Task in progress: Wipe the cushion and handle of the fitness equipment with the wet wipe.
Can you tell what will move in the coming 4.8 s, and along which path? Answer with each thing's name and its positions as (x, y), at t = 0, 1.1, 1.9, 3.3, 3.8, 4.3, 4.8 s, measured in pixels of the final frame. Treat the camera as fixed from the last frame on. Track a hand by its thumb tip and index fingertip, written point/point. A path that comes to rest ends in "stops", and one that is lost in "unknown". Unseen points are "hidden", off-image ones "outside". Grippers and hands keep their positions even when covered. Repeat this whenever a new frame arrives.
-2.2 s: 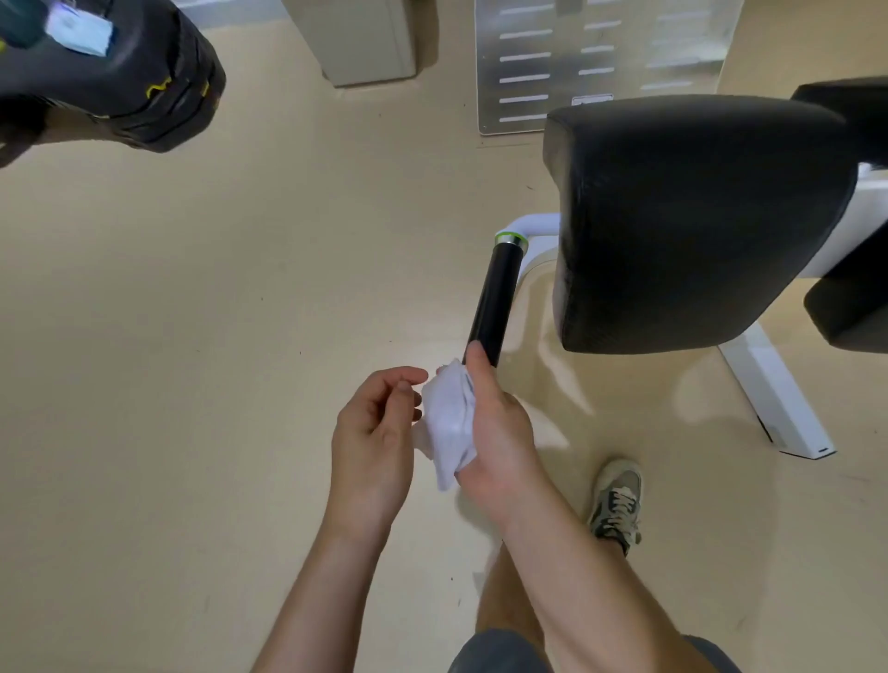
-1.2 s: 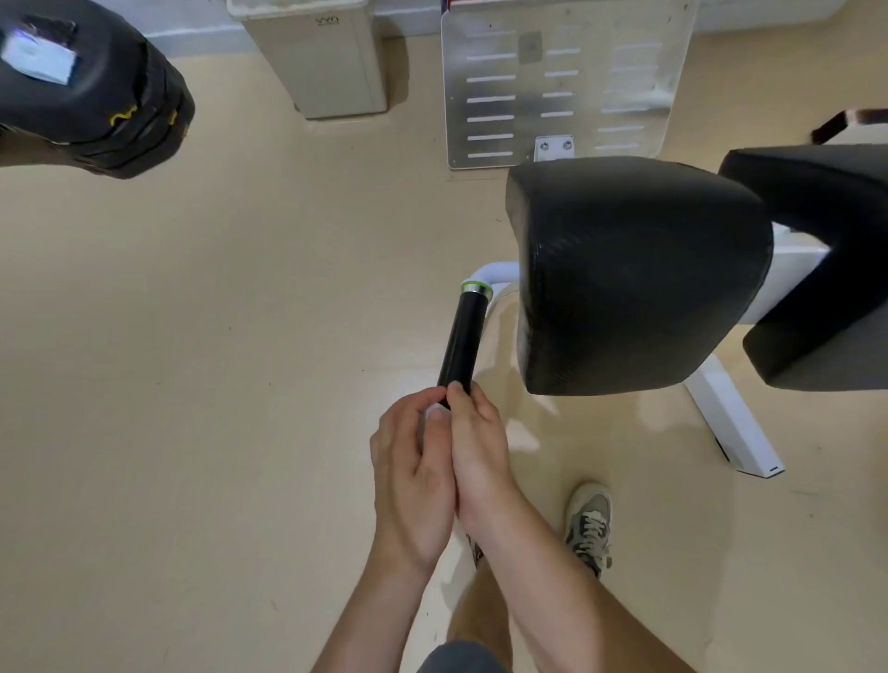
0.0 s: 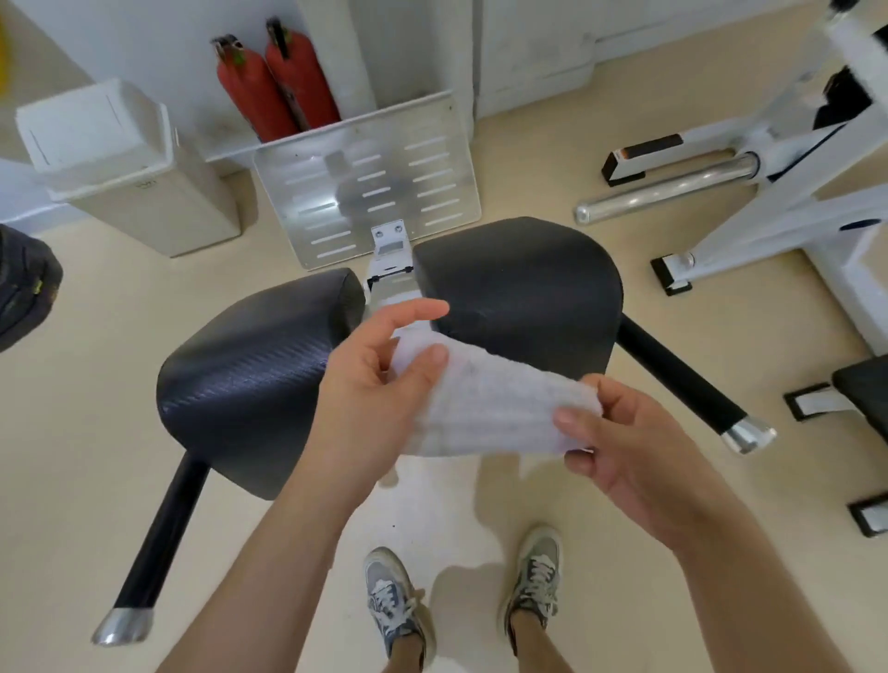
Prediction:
white wet wipe: (488, 402) (525, 259) (499, 252) (560, 277) (562, 251) (544, 277) (599, 300)
left hand: (440, 344)/(451, 310) (438, 264)/(452, 256) (423, 260)/(439, 247) (498, 267)/(512, 260) (539, 217)/(537, 238) (540, 221)/(532, 233) (540, 221)/(532, 222)
right hand: (544, 419)/(555, 417) (468, 258)/(463, 231) (448, 248)/(442, 235) (567, 245)/(570, 229) (568, 223)/(569, 234) (510, 202)/(505, 229) (604, 277)/(610, 248)

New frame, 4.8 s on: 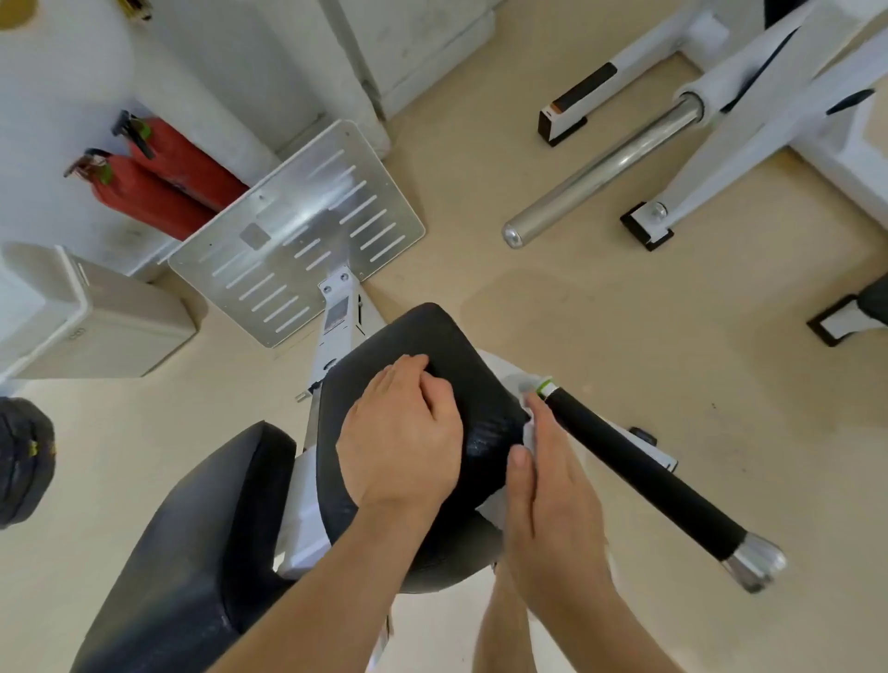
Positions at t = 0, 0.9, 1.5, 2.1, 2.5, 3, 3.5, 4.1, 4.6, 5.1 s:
white wet wipe: (513, 475) (518, 446) (477, 482) (489, 538) (432, 469) (350, 472) (374, 426) (363, 504) (339, 637) (430, 573)
left hand: (422, 371)/(425, 347) (469, 386)/(459, 345) (360, 473)/(389, 435) (429, 501)/(443, 430) (351, 446)/(385, 413) (302, 627)/(264, 569) (330, 579)/(296, 538) (392, 613)/(367, 595) (347, 664)/(317, 621) (407, 587)/(390, 548)
right hand: (510, 443)/(514, 383) (524, 449)/(518, 395) (380, 515)/(388, 458) (523, 536)/(570, 521) (326, 498)/(354, 434) (358, 584)/(352, 527) (322, 434)/(333, 428) (309, 515)/(351, 495) (357, 626)/(304, 664) (323, 557)/(308, 532)

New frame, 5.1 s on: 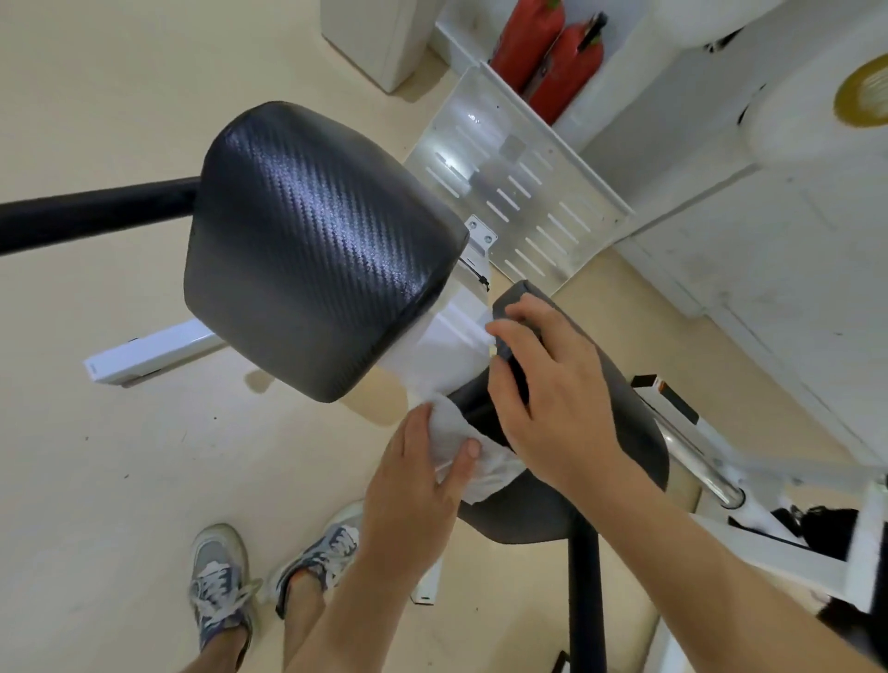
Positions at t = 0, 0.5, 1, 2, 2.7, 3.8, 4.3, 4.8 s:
white wet wipe: (469, 451) (550, 373) (538, 327) (569, 357) (522, 320) (463, 312) (445, 348) (473, 306)
left hand: (473, 439)/(441, 398) (564, 375)/(548, 325) (552, 297)/(531, 300) (605, 382)/(628, 358) (556, 289)/(538, 307) (433, 355)/(481, 305) (467, 359)/(475, 319) (430, 362)/(479, 345)
right hand: (499, 355)/(495, 328) (599, 322)/(576, 312) (594, 323)/(583, 303) (590, 309)/(597, 287) (581, 328)/(579, 309) (467, 374)/(481, 321) (523, 338)/(494, 328) (486, 353)/(464, 342)

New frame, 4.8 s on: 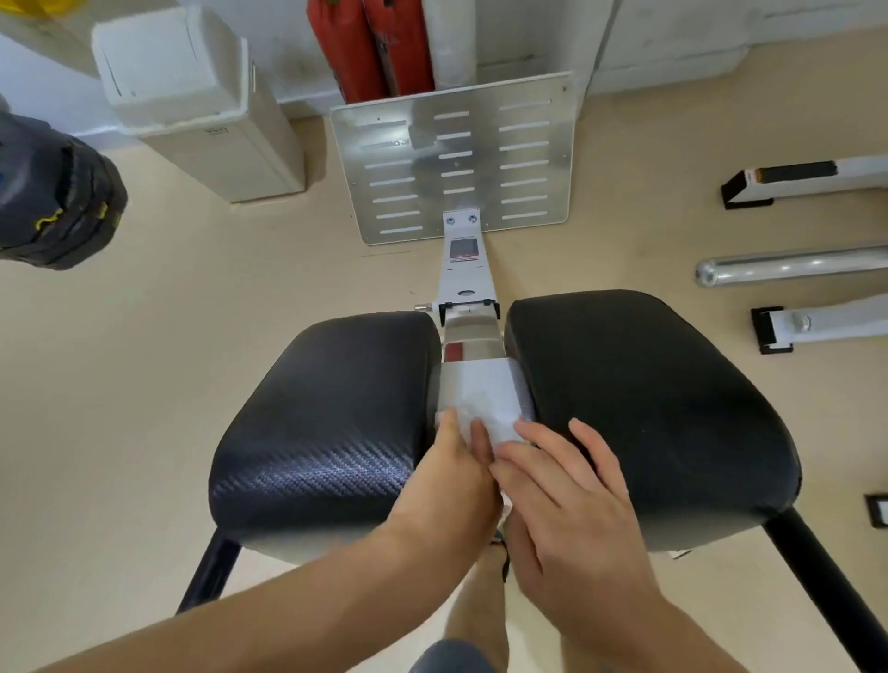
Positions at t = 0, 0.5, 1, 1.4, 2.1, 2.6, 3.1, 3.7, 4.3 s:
white wet wipe: (479, 413) (484, 430) (503, 470) (508, 462) (506, 496) (502, 477) (504, 504) (507, 493) (504, 475)
left hand: (482, 503)/(511, 439) (483, 494)/(521, 418) (481, 482)/(512, 447) (469, 463)/(482, 459) (469, 470)/(494, 447) (460, 470)/(465, 463) (477, 463)/(480, 465) (493, 459)/(484, 456) (452, 468)/(482, 474)
right hand: (509, 494)/(490, 475) (506, 573)/(485, 548) (470, 491)/(466, 485) (477, 482)/(477, 472) (458, 492)/(517, 468) (447, 499)/(449, 465) (429, 489)/(462, 450) (454, 490)/(499, 464) (455, 471)/(452, 477)

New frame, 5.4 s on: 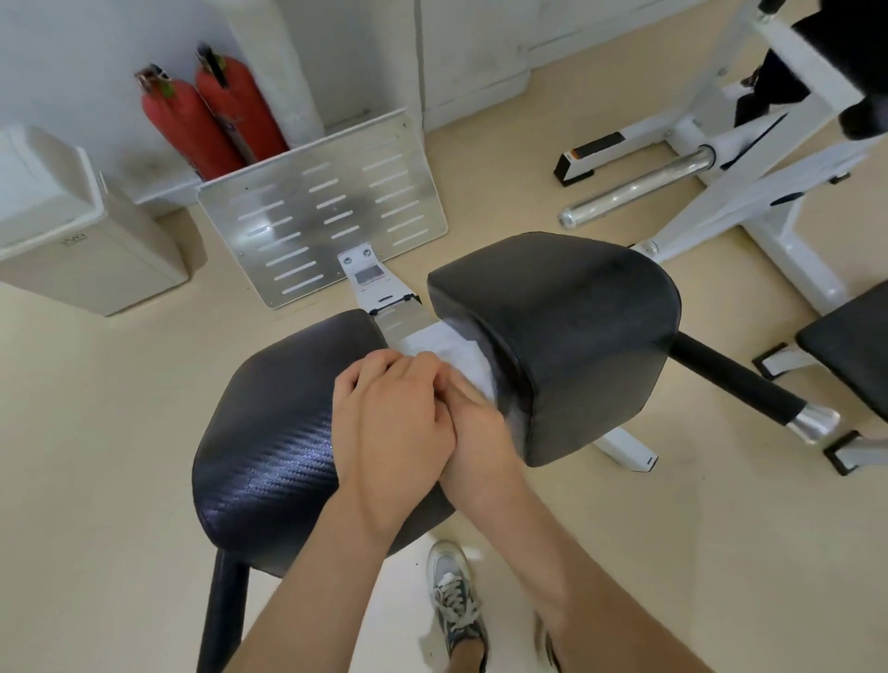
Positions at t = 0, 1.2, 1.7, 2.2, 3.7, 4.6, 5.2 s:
white wet wipe: (465, 364) (811, 401) (728, 408) (750, 419) (701, 368) (599, 315) (610, 325)
left hand: (430, 400)/(445, 398) (797, 413)/(780, 408) (730, 407)/(726, 429) (711, 392)/(715, 376) (719, 361)/(701, 330) (696, 318)/(657, 299) (726, 342)/(666, 297)
right hand: (422, 403)/(418, 373) (819, 337)/(810, 347) (731, 384)/(726, 350) (694, 364)/(707, 383) (683, 329)/(695, 362) (578, 287)/(576, 296) (568, 298)/(598, 311)

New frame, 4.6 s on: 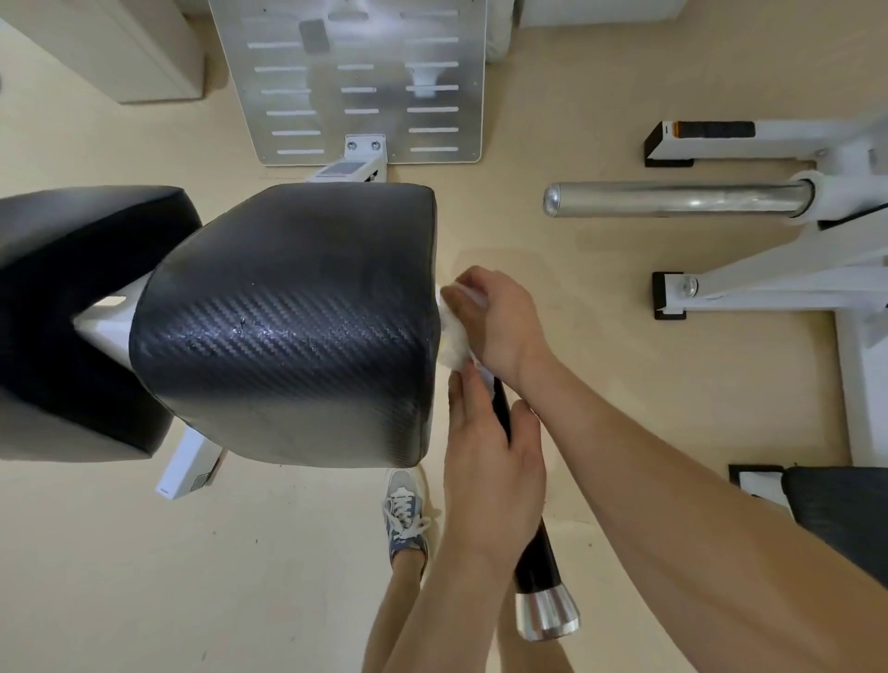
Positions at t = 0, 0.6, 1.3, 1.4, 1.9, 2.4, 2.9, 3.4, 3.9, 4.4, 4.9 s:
white wet wipe: (458, 333) (455, 352) (485, 373) (503, 404) (524, 460) (569, 610) (534, 595) (546, 628) (511, 606) (530, 639) (539, 650)
left hand: (519, 401)/(499, 352) (519, 454)/(488, 355) (485, 459)/(498, 393) (485, 454)/(498, 388) (514, 500)/(534, 497) (554, 598)/(574, 631) (549, 611)/(534, 658) (522, 607)/(503, 657) (483, 586)/(481, 631) (508, 634)/outside (511, 651)/(510, 652)
right hand: (444, 287)/(448, 297) (429, 295)/(444, 329) (509, 383)/(520, 427) (512, 409)/(534, 462) (543, 521)/(533, 546) (558, 620)/(588, 659) (559, 557)/(516, 609) (588, 589)/(527, 614) (519, 588)/(529, 595) (553, 620)/(538, 571) (588, 617)/(542, 616)

